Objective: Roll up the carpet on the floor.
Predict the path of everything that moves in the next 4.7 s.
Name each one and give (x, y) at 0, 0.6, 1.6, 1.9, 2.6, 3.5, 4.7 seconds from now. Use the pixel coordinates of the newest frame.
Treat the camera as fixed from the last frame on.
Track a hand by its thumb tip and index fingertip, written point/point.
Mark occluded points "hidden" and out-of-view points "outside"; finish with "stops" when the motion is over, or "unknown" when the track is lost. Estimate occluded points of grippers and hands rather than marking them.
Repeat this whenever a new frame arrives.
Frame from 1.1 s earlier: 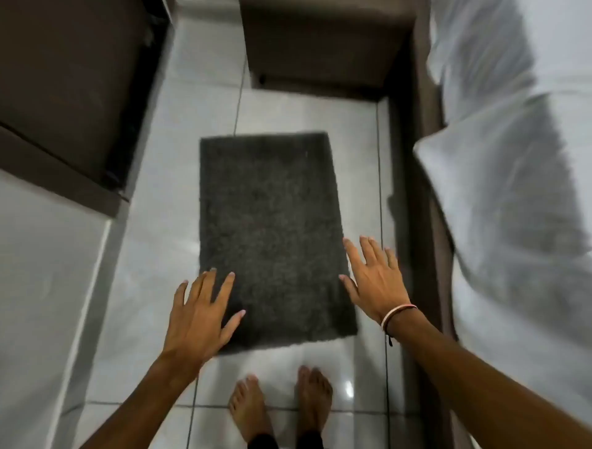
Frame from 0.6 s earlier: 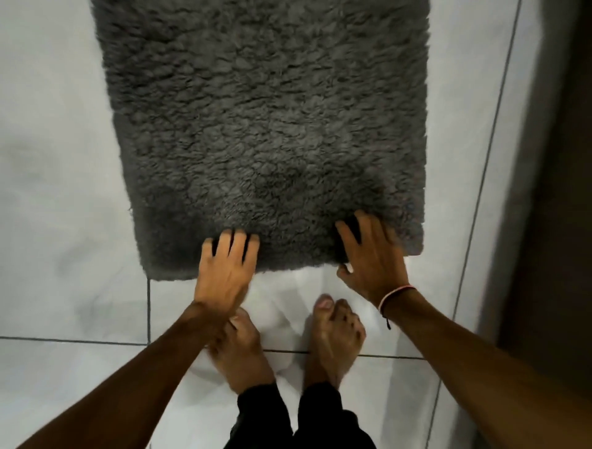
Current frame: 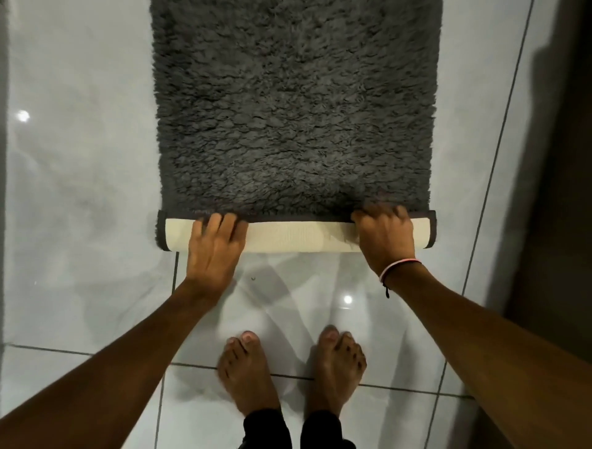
gray shaggy carpet with cream backing: (296, 111) (289, 113) (290, 147) (295, 172) (296, 166) (297, 188) (302, 112)
left hand: (227, 257)/(236, 226) (235, 276)/(245, 252) (223, 277)/(237, 229) (226, 308)/(235, 267) (218, 300)/(235, 259) (231, 278)/(246, 233) (258, 152)/(276, 86)
right hand: (365, 228)/(359, 218) (350, 274)/(336, 243) (344, 259)/(339, 228) (336, 309)/(336, 272) (345, 299)/(341, 261) (351, 282)/(352, 228) (337, 147)/(339, 88)

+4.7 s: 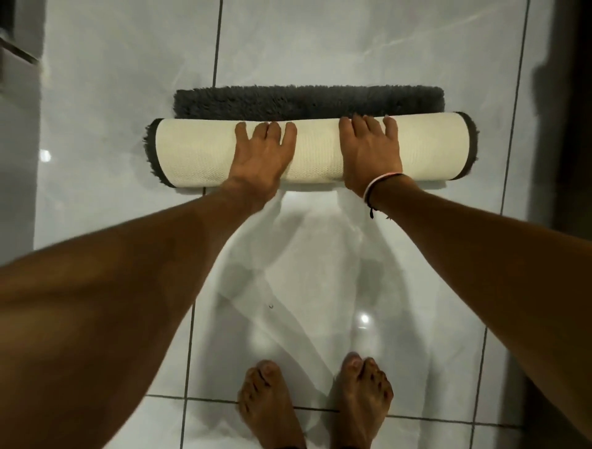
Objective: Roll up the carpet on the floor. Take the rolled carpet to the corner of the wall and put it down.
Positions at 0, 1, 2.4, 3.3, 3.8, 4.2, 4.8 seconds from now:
gray shaggy carpet with cream backing: (312, 144) (308, 247) hidden hidden hidden hidden outside
left hand: (271, 184)/(286, 122) (268, 295)/(273, 247) unknown
right hand: (348, 174)/(346, 120) (345, 281)/(352, 240) unknown

